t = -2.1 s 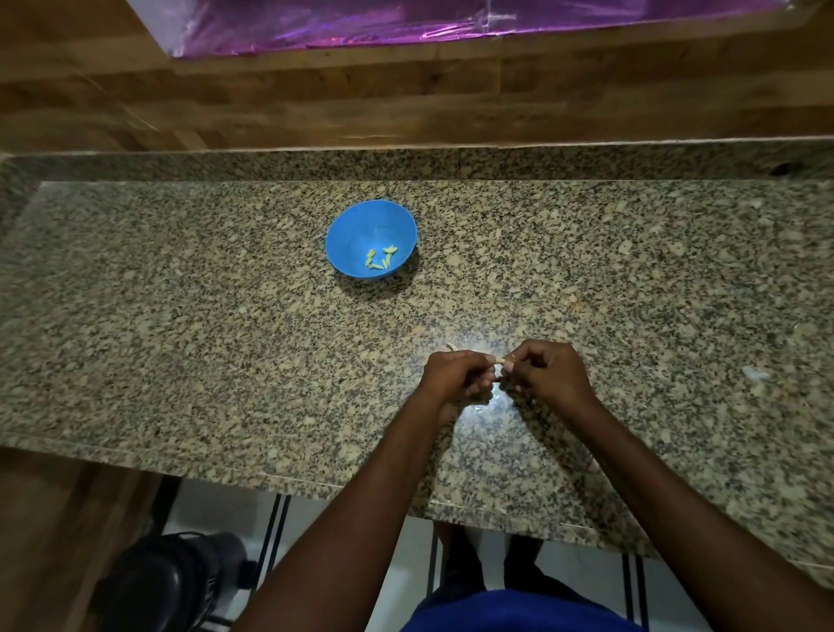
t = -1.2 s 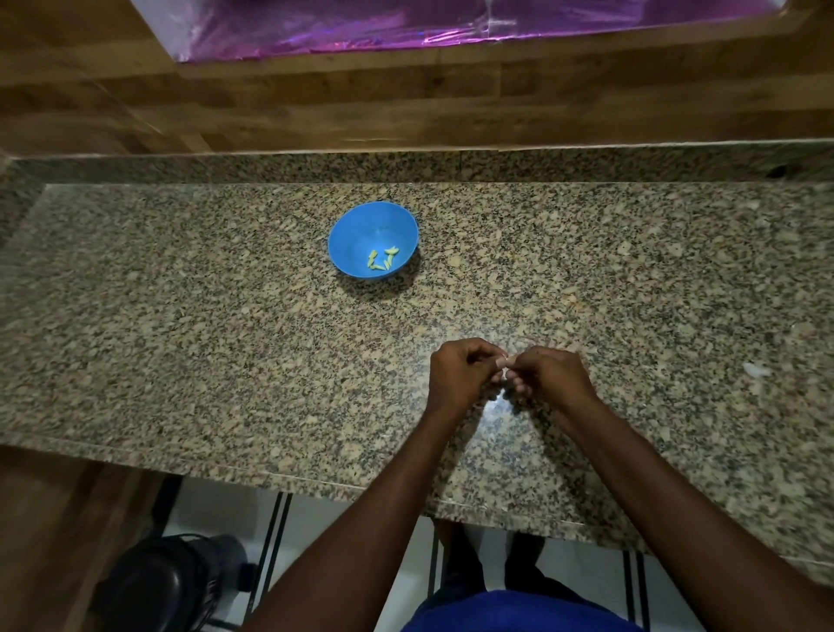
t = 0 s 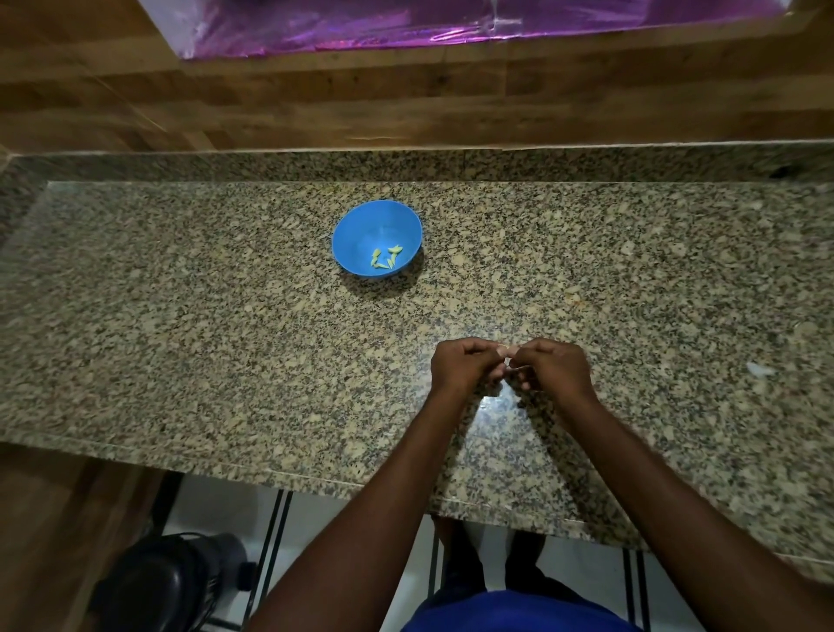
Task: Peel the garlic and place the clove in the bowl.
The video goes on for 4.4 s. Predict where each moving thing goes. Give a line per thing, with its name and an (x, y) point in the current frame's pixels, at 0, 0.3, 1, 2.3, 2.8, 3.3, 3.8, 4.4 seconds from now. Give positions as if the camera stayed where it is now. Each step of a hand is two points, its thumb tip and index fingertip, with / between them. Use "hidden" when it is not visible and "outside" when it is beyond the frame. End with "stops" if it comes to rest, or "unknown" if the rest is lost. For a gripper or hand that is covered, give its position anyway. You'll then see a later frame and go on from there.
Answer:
small garlic clove: (508, 357) (505, 352) (503, 337) (513, 346) stops
left hand: (505, 354)/(501, 355) (506, 356)/(502, 356) (472, 368)/(473, 363) (456, 405)/(470, 350) (475, 425)/(487, 367) (606, 390)/(612, 389) (668, 390)/(672, 375) (503, 377)/(506, 362)
right hand: (510, 353)/(514, 363) (510, 351)/(511, 363) (503, 336)/(504, 335) (520, 416)/(507, 362) (524, 426)/(511, 376) (656, 393)/(648, 389) (742, 401)/(750, 361) (549, 401)/(565, 376)

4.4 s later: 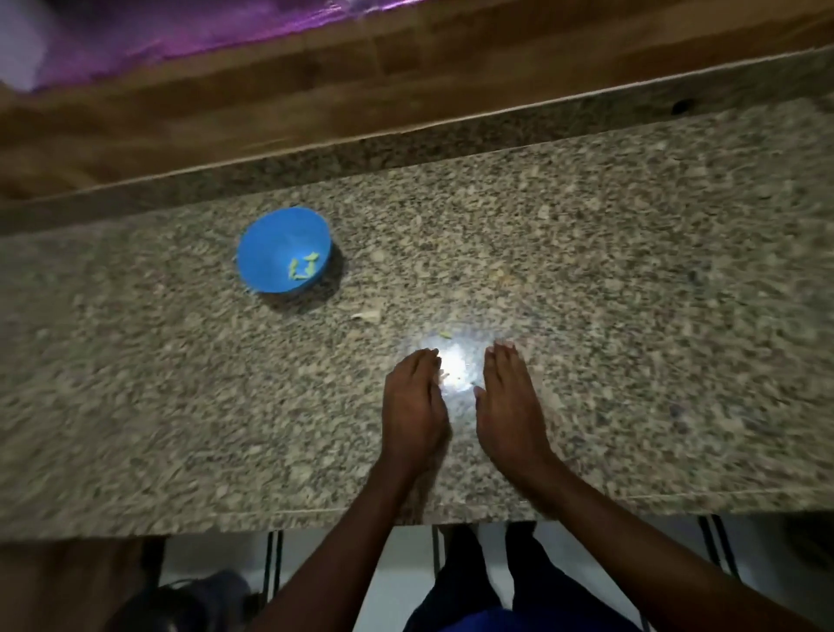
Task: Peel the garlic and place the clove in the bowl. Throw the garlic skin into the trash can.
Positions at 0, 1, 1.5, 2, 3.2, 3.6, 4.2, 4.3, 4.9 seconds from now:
white garlic skin: hidden hidden hidden hidden hidden (363, 430) outside outside outside
left hand: (432, 372)/(435, 355) (440, 415)/(410, 379) (423, 400)/(428, 364) (442, 389)/(437, 400) (372, 419)/(380, 420) (304, 450)/(303, 446) outside outside outside
right hand: (483, 386)/(497, 356) (453, 404)/(469, 361) (479, 404)/(461, 367) (488, 388)/(479, 375) (453, 397)/(446, 403) (363, 430)/(363, 436) outside outside outside

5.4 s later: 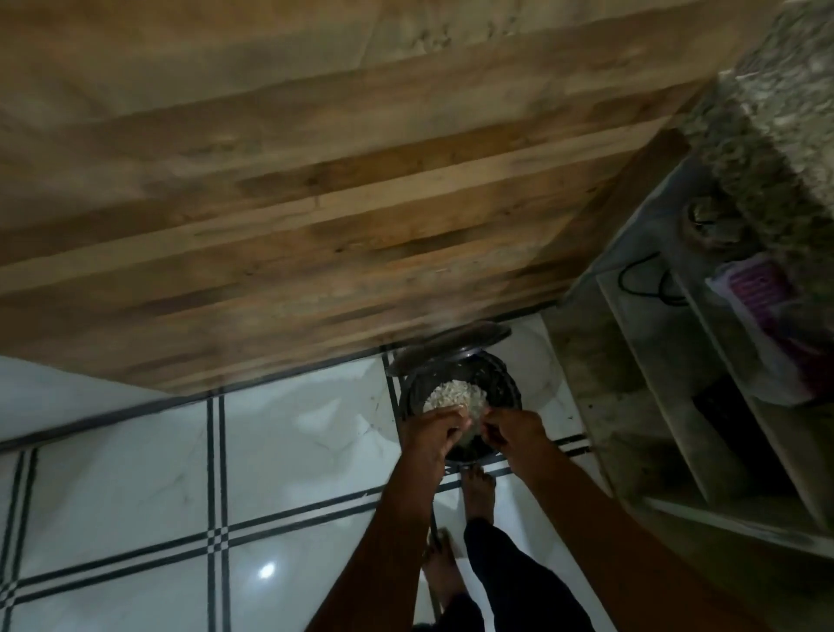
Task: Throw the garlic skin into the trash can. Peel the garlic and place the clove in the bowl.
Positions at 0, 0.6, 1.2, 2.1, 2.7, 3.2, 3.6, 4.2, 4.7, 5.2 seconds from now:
left hand: (467, 420)/(466, 412) (455, 387)/(454, 391) (487, 366)/(492, 372) outside unknown
right hand: (479, 419)/(485, 420) (482, 394)/(481, 398) (475, 379)/(472, 385) outside unknown

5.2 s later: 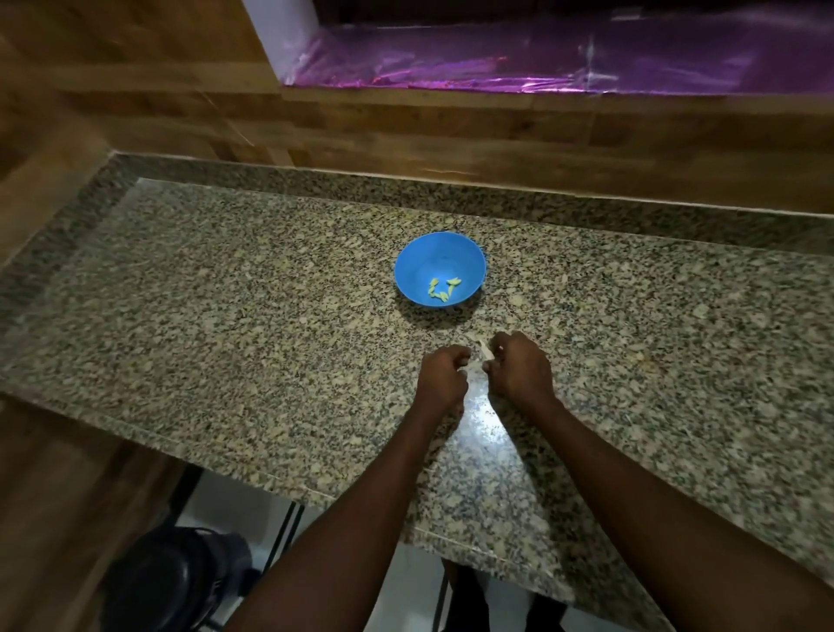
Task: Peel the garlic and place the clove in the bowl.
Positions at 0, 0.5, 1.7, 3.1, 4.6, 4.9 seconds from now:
garlic piece with stem: (486, 353) (511, 379) (571, 381) (560, 384) (529, 396) (531, 399)
left hand: (456, 375)/(465, 354) (493, 379)/(503, 357) (567, 388)/(567, 378) (560, 384)/(559, 385) (524, 394)/(525, 402) (525, 407)/(524, 404)
right hand: (485, 365)/(493, 354) (530, 384)/(520, 386) (577, 385)/(575, 389) (557, 384)/(572, 398) (535, 401)/(544, 409) (534, 406)/(539, 407)

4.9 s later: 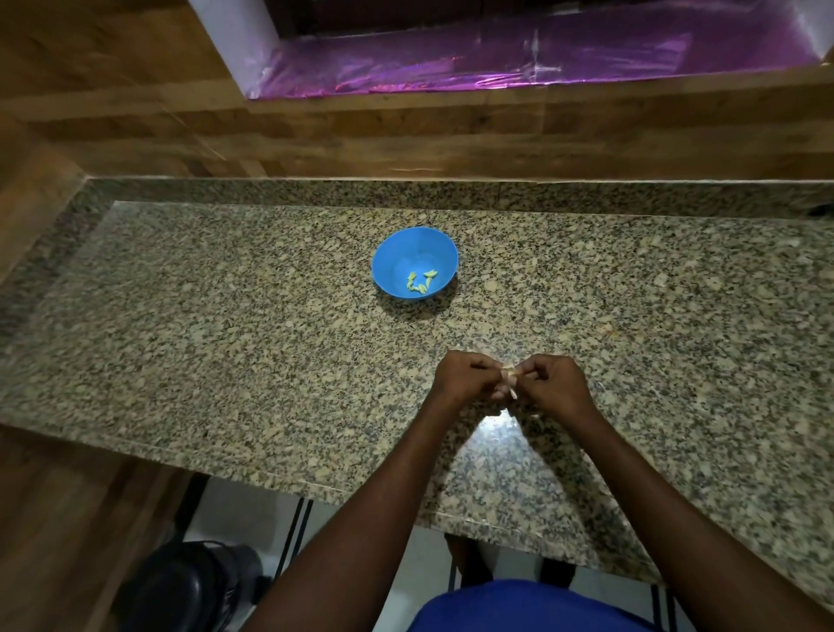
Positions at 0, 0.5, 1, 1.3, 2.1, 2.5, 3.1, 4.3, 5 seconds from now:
garlic piece with stem: (509, 375) (506, 372) (462, 378) (469, 379) (505, 396) (506, 395) (533, 391) (543, 385) (536, 381)
slender unpeeled garlic clove: hidden hidden (459, 357) (442, 358) stops
left hand: (504, 383)/(502, 379) (503, 374)/(502, 378) (455, 381)/(455, 382) (466, 383)/(466, 383) (501, 395)/(502, 392) (500, 392)/(502, 384) (529, 392)/(534, 388) (536, 385)/(538, 379) (533, 388)/(538, 382)
right hand: (512, 381)/(516, 381) (514, 383)/(512, 380) (472, 354)/(468, 351) (475, 371)/(476, 375) (537, 403)/(544, 404) (540, 396)/(544, 404) (546, 391)/(538, 399) (551, 381)/(543, 397) (566, 413)/(560, 420)

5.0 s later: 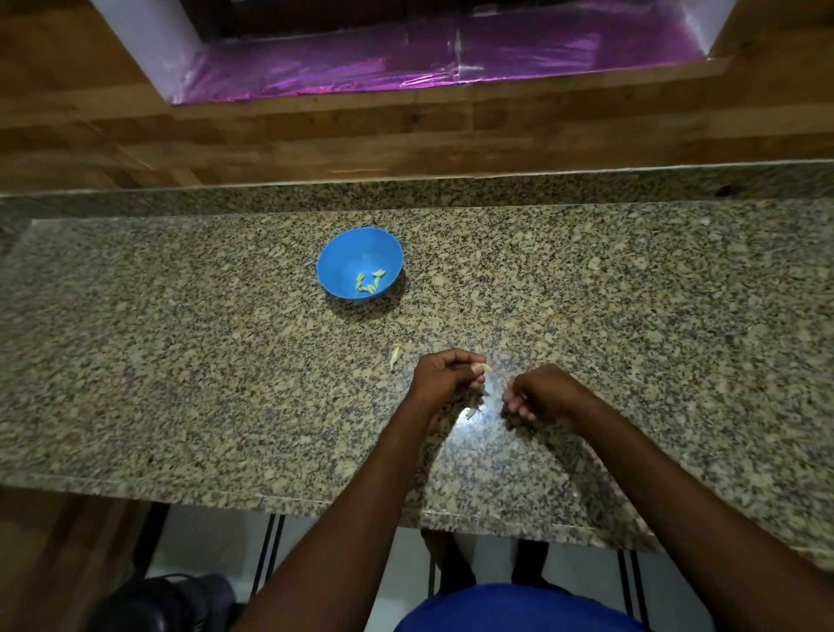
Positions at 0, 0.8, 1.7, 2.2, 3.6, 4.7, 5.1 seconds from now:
left hand: (481, 375)/(485, 369) (479, 375)/(481, 374) (480, 367)/(486, 365) (487, 373)/(485, 370) (490, 365)/(491, 358) stops
right hand: (514, 396)/(508, 403) (493, 374)/(500, 383) (492, 372)/(500, 387) (489, 374)/(499, 388) (492, 367)/(495, 373) (494, 365)/(496, 379) (499, 369)/(511, 374)

